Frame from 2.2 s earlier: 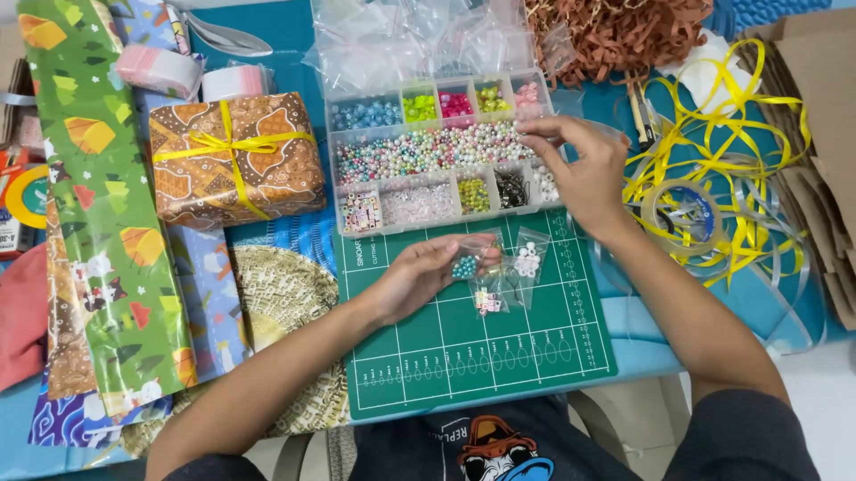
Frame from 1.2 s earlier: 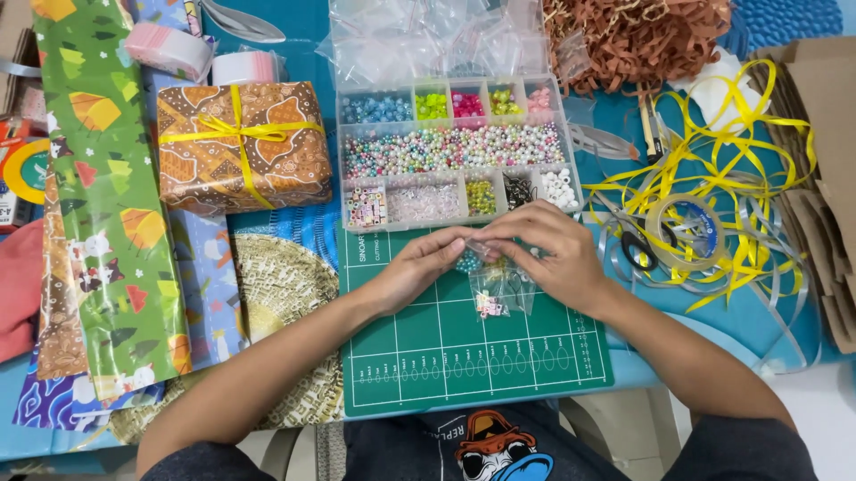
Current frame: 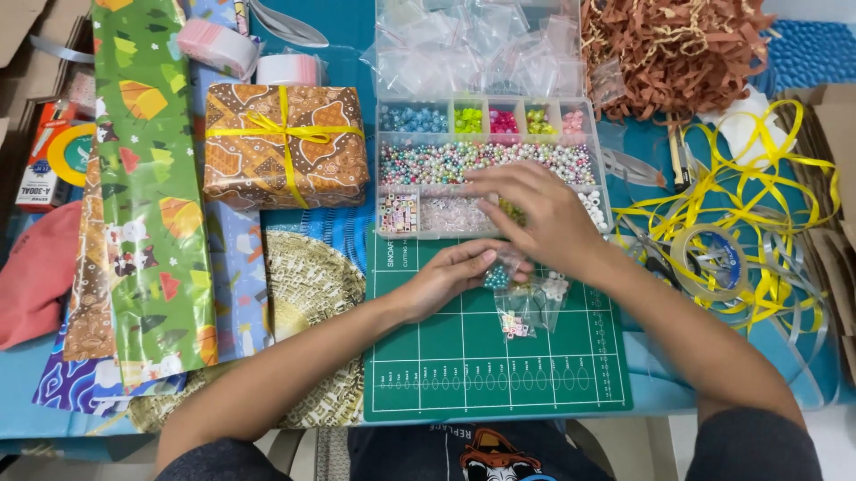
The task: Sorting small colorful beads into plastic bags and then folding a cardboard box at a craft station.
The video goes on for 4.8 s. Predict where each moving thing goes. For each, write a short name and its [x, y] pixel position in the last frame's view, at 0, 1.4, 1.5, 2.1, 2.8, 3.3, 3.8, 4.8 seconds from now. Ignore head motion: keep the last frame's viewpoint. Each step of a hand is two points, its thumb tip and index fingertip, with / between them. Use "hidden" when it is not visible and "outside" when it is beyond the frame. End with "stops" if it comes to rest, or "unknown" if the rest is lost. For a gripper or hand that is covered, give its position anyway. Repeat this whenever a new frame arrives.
right hand: [479, 204]/[465, 191] [482, 204]/[476, 193] [500, 213]/[497, 201] [524, 218]/[520, 188] [517, 239]/[508, 210] [427, 170]/[415, 164] [414, 147]/[415, 147] [391, 176]/[389, 159]

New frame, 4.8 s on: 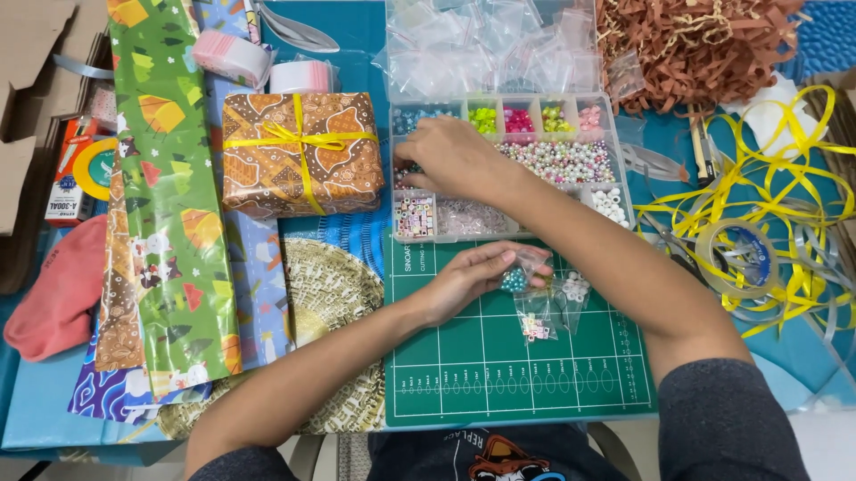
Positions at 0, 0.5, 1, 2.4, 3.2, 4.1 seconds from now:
right hand: [406, 181]/[403, 164] [448, 164]/[450, 159] [465, 147]/[446, 148] [542, 242]/[517, 216] [443, 140]/[435, 148] [458, 142]/[449, 138]

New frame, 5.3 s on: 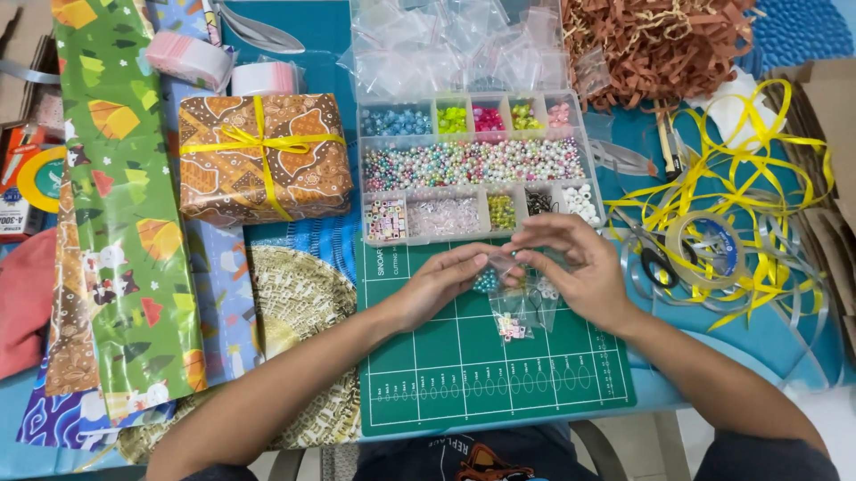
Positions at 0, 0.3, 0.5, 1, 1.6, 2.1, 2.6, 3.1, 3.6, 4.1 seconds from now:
right hand: [521, 258]/[523, 221] [526, 260]/[522, 233] [525, 259]/[519, 234] [527, 260]/[515, 237] [520, 266]/[493, 251] [435, 172]/[424, 159] [443, 161]/[439, 157] [522, 222]/[513, 195] [519, 253]/[500, 238] [525, 193]/[523, 177]

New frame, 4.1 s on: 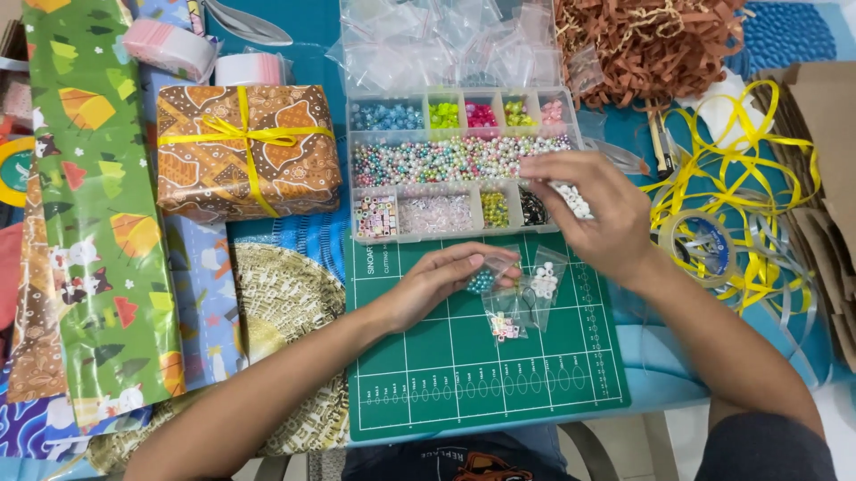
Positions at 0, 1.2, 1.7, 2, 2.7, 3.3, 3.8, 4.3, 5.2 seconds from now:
small clear bag of teal beads: [486, 277] [484, 278] [484, 278] [485, 277] [485, 272] [486, 272] [485, 272] [486, 271] [515, 248]
left hand: [480, 255]/[515, 254] [478, 257]/[514, 256] [478, 255]/[513, 254] [479, 255]/[514, 254] [480, 253]/[514, 252] [478, 252]/[500, 249] [479, 251]/[502, 247] [480, 252]/[502, 245] [468, 246]/[505, 228]
right hand: [523, 187]/[521, 169] [409, 170]/[412, 160] [397, 183]/[392, 186] [393, 186]/[388, 187] [500, 239]/[494, 230] [501, 250]/[492, 244] [507, 248]/[495, 242] [503, 246]/[488, 239] [529, 241]/[530, 240]

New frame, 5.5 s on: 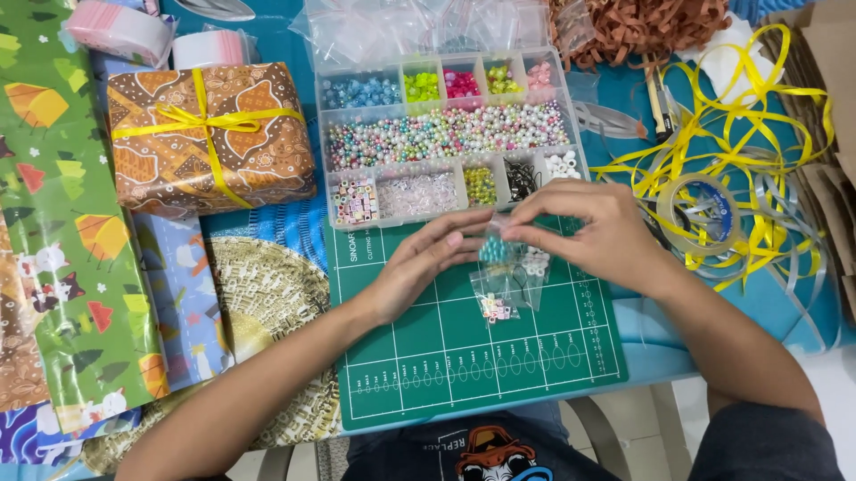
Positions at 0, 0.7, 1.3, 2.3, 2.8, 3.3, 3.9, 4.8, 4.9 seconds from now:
small clear bag of teal beads: [494, 244] [492, 252] [503, 254] [513, 258] stops
left hand: [458, 232]/[491, 209] [490, 268]/[501, 243] [465, 253]/[476, 224] outside outside [493, 29]/outside [494, 264]/[516, 242] [511, 322]/[523, 271] [513, 324]/[525, 277]
right hand: [509, 234]/[509, 233] [504, 242]/[506, 225] [520, 239]/[509, 206] [550, 265]/[538, 245] [638, 132]/[640, 120] [618, 138]/[616, 126] [563, 190]/[560, 187] [509, 313]/[505, 287] [504, 314]/[500, 294]

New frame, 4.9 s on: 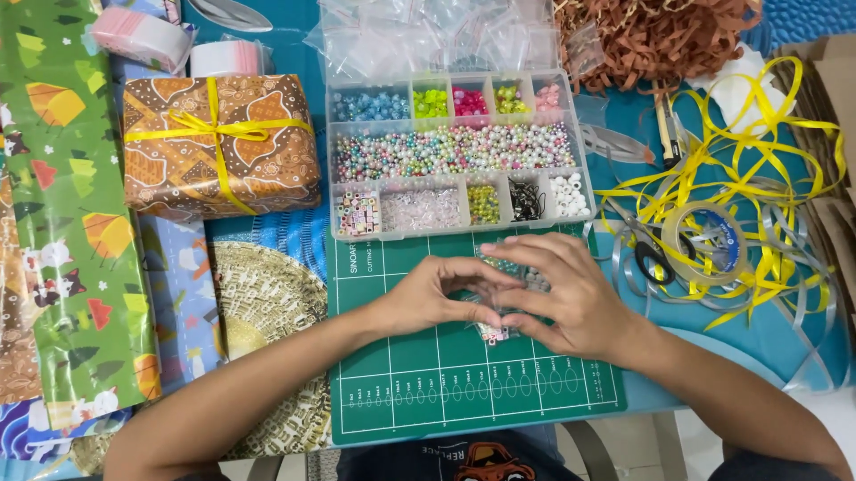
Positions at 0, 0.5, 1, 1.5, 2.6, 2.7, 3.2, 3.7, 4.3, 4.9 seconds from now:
small clear bag for pink beads: [484, 295] [488, 294] [481, 279] [478, 274] [486, 276] stops
left hand: [505, 331]/[520, 285] [496, 298]/[516, 275] [481, 269]/[515, 265] [476, 258]/[513, 257] [479, 258]/[511, 256] [480, 258]/[513, 257] [485, 261]/[512, 267] stops
right hand: [497, 320]/[494, 302] [501, 294]/[502, 289] [486, 98]/[480, 91] [466, 104]/[469, 92] [511, 234]/[504, 223] [511, 246]/[504, 234] [501, 253]/[495, 242] [499, 250]/[486, 235] [503, 249]/[483, 239] [505, 247]/[478, 245]

